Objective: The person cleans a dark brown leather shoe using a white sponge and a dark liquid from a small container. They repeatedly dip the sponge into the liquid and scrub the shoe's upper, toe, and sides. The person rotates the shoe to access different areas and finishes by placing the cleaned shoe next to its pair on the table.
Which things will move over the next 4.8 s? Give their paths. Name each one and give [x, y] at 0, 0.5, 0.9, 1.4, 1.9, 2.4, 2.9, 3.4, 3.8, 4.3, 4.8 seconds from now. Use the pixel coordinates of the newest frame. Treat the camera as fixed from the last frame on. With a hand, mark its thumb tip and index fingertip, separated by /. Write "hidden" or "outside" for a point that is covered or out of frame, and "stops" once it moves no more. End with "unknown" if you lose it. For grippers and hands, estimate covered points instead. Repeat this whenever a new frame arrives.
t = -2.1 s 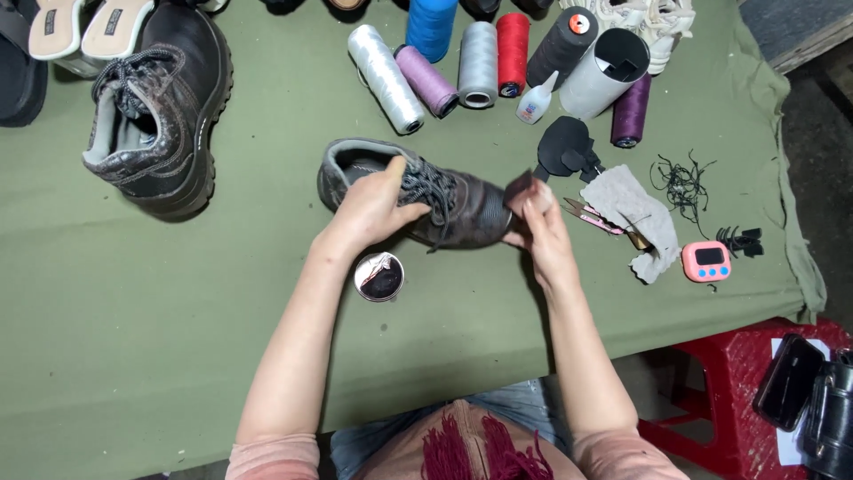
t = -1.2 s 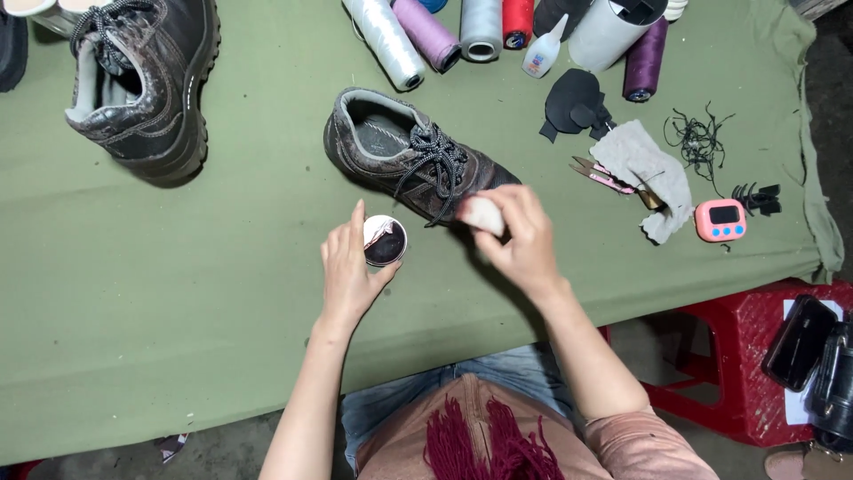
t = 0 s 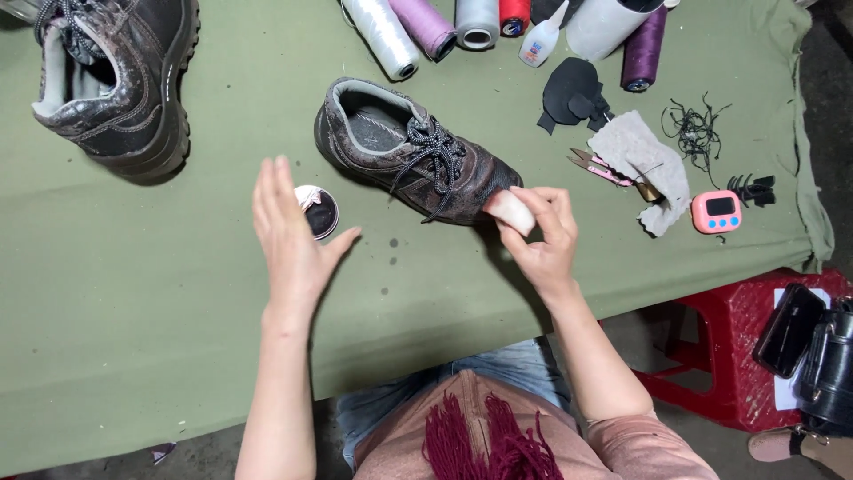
dark brown leather shoe: [416, 153] [421, 153] [445, 184] [469, 195] [469, 198] [461, 193] [458, 192] [457, 191] [456, 196] [449, 161] [451, 158]
white sponge: [509, 211] [496, 218] [578, 198] [533, 227] [514, 232] [497, 202] [479, 197] [490, 212] [482, 199] [502, 177] [489, 228]
left hand: [358, 240]/[280, 157] [389, 185]/[392, 137] [455, 204]/[437, 191] [466, 255]/[459, 232] [442, 274]/[429, 262] [438, 273]/[426, 264] [442, 276]/[432, 265] [434, 274]/[424, 265] [436, 284]/[434, 266] [443, 256]/[435, 234] [444, 252]/[432, 229]
right hand: [503, 218]/[515, 190] [489, 225]/[493, 200] [583, 203]/[597, 172] [533, 231]/[539, 200] [510, 241]/[524, 207] [483, 212]/[497, 179] [461, 207]/[466, 186] [472, 226]/[479, 196] [465, 212]/[479, 181] [483, 188]/[491, 170] [469, 237]/[478, 214]

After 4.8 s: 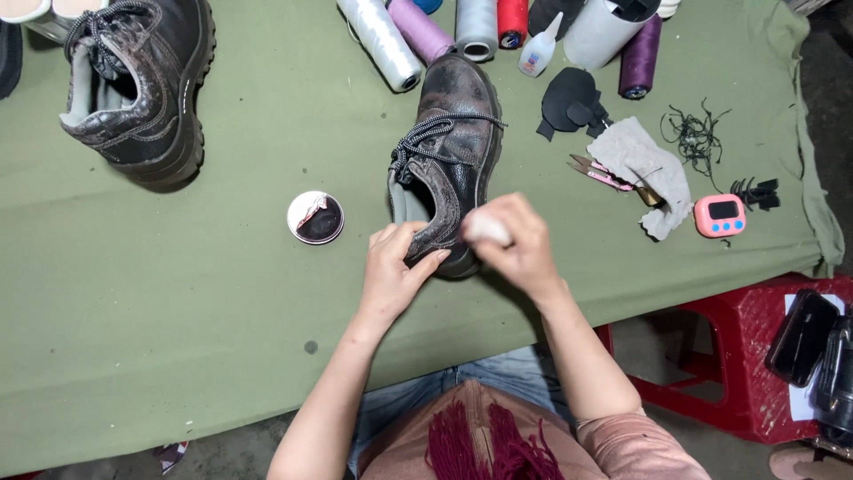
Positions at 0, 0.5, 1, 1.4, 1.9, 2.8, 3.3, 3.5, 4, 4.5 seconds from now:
dark brown leather shoe: [448, 163] [448, 168] [466, 172] [468, 176] [459, 176] [432, 164] [434, 166] [435, 167] [471, 165] [480, 172]
white sponge: [485, 229] [478, 258] [505, 245] [511, 250] [517, 250] [472, 205] [506, 186] [486, 180] [533, 194] [491, 261]
left hand: [442, 254]/[430, 232] [437, 254]/[429, 219] [452, 241]/[460, 234] [450, 234]/[454, 238] [427, 234]/[438, 239] [422, 253]/[408, 249] [427, 252]/[412, 249] [429, 254]/[415, 248] [482, 264]/[473, 238] [485, 287]/[443, 223]
right hand: [466, 238]/[475, 216] [464, 271]/[479, 243] [489, 249]/[502, 229] [494, 256]/[512, 236] [501, 252]/[524, 236] [454, 218]/[469, 193] [487, 192]/[503, 172] [470, 188]/[484, 164] [527, 197]/[537, 172] [475, 271]/[480, 244]

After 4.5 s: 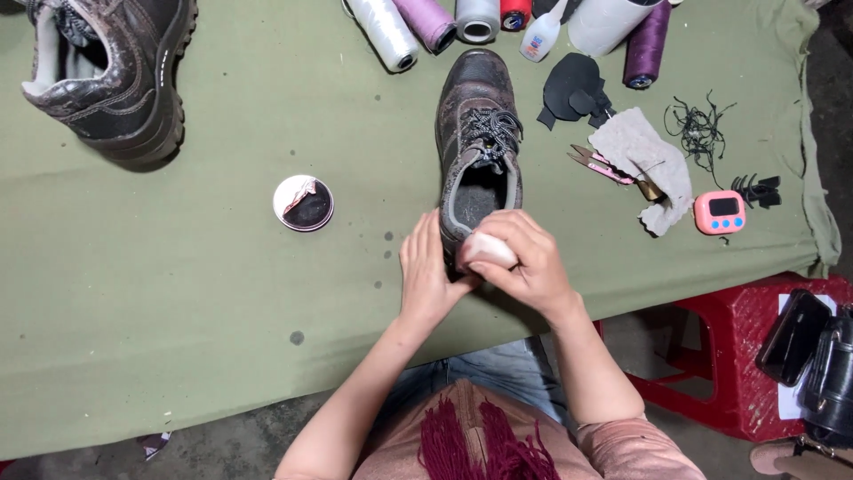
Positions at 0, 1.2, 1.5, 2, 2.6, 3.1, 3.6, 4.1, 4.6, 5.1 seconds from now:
dark brown leather shoe: [478, 157] [461, 160] [461, 162] [452, 161] [436, 163] [436, 163] [436, 163] [456, 155] [453, 152] [458, 149]
white sponge: [486, 252] [540, 231] [514, 193] [478, 205] [342, 215] [313, 203] [454, 162] [476, 204] [481, 172] [450, 226]
left hand: [479, 279]/[437, 211] [430, 226]/[415, 183] [430, 233]/[419, 187] [429, 234]/[418, 185] [388, 271]/[380, 240] [323, 236]/[265, 180] [348, 242]/[277, 196] [442, 247]/[407, 196] [439, 249]/[408, 196] [436, 253]/[408, 198]
right hand: [470, 263]/[476, 235] [522, 240]/[545, 214] [498, 202]/[518, 173] [459, 222]/[472, 184] [356, 225]/[338, 190] [329, 220]/[320, 195] [438, 182]/[452, 140] [473, 215]/[464, 186] [475, 184]/[477, 154] [447, 231]/[442, 212]

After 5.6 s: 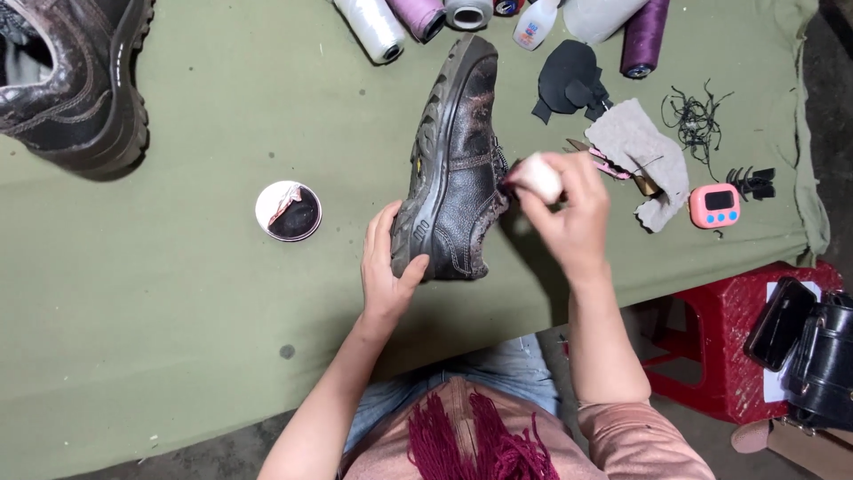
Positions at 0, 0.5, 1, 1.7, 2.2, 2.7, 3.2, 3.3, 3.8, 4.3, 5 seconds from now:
dark brown leather shoe: [453, 163] [451, 160] [456, 161] [453, 162] [457, 167] [464, 164] [467, 166] [467, 166] [474, 175] [496, 209] [437, 134]
white sponge: [533, 177] [470, 194] [531, 162] [468, 169] [500, 105] [538, 54] [522, 52] [553, 66] [509, 190] [541, 229] [482, 142]
left hand: [429, 258]/[399, 204] [428, 257]/[398, 208] [423, 254]/[397, 208] [424, 255]/[397, 209] [424, 255]/[399, 209] [419, 251]/[399, 207] [424, 256]/[400, 209] [420, 254]/[399, 208] [440, 267]/[407, 212] [390, 254]/[329, 191] [447, 246]/[384, 202]
right hand: [520, 188]/[538, 160] [453, 209]/[463, 179] [501, 172]/[525, 160] [454, 184]/[464, 152] [477, 116]/[499, 89] [522, 59]/[539, 38] [499, 64]/[525, 40] [538, 70]/[555, 53] [532, 169]/[490, 173] [538, 243]/[529, 228] [484, 149]/[495, 132]

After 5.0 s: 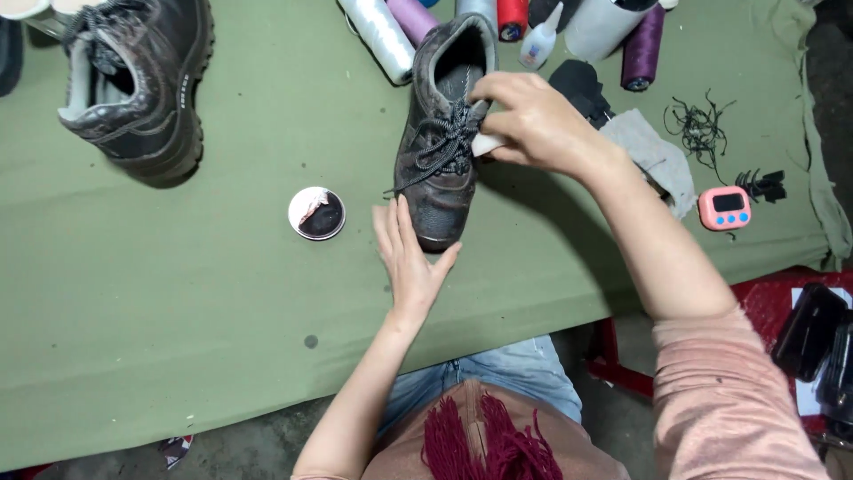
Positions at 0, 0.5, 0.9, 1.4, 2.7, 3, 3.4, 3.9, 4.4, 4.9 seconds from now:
dark brown leather shoe: [444, 133] [452, 136] [457, 142] stops
white sponge: [486, 143] [493, 231] [504, 227] [507, 219] [527, 200] [520, 207] [513, 196] [502, 212] [481, 240] [507, 223]
left hand: [458, 241]/[400, 200] [466, 257]/[411, 207] [476, 258]/[420, 213] [475, 259]/[423, 217] [472, 260]/[423, 219] [472, 258]/[423, 217] [472, 257]/[428, 214] stops
right hand: [489, 149]/[498, 133] [482, 242]/[499, 221] [493, 230]/[507, 219] [496, 225]/[507, 212] [518, 200]/[529, 192] [504, 213]/[519, 203] [503, 196]/[509, 188] [482, 218]/[502, 203] [465, 252]/[484, 231] [504, 229]/[509, 207]

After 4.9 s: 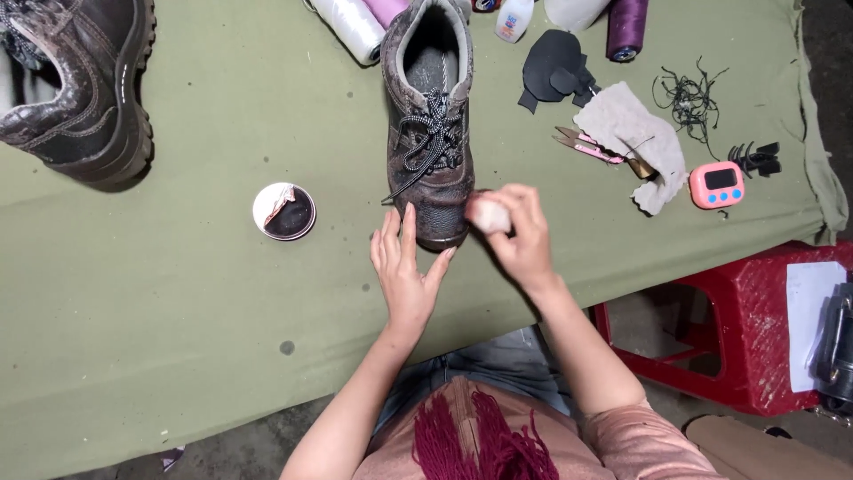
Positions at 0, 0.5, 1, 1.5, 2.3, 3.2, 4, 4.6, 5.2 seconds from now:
dark brown leather shoe: [429, 125] [430, 120] [429, 124] [425, 122] [425, 122] [432, 127] [441, 155] stops
white sponge: [488, 213] [434, 242] [438, 224] [429, 231] [394, 240] [392, 193] [440, 250] [431, 237] [408, 246]
left hand: [454, 250]/[410, 208] [451, 255]/[404, 206] [450, 254]/[399, 209] [453, 251]/[387, 214] [407, 254]/[374, 230] [389, 197]/[376, 183] [436, 259]/[435, 237] [431, 246]/[426, 226] [427, 239]/[418, 225]
right hand: [486, 220]/[489, 197] [429, 249]/[426, 222] [430, 235]/[433, 205] [433, 235]/[417, 201] [456, 185]/[441, 175] [446, 227]/[477, 173] [468, 262]/[510, 179] stops

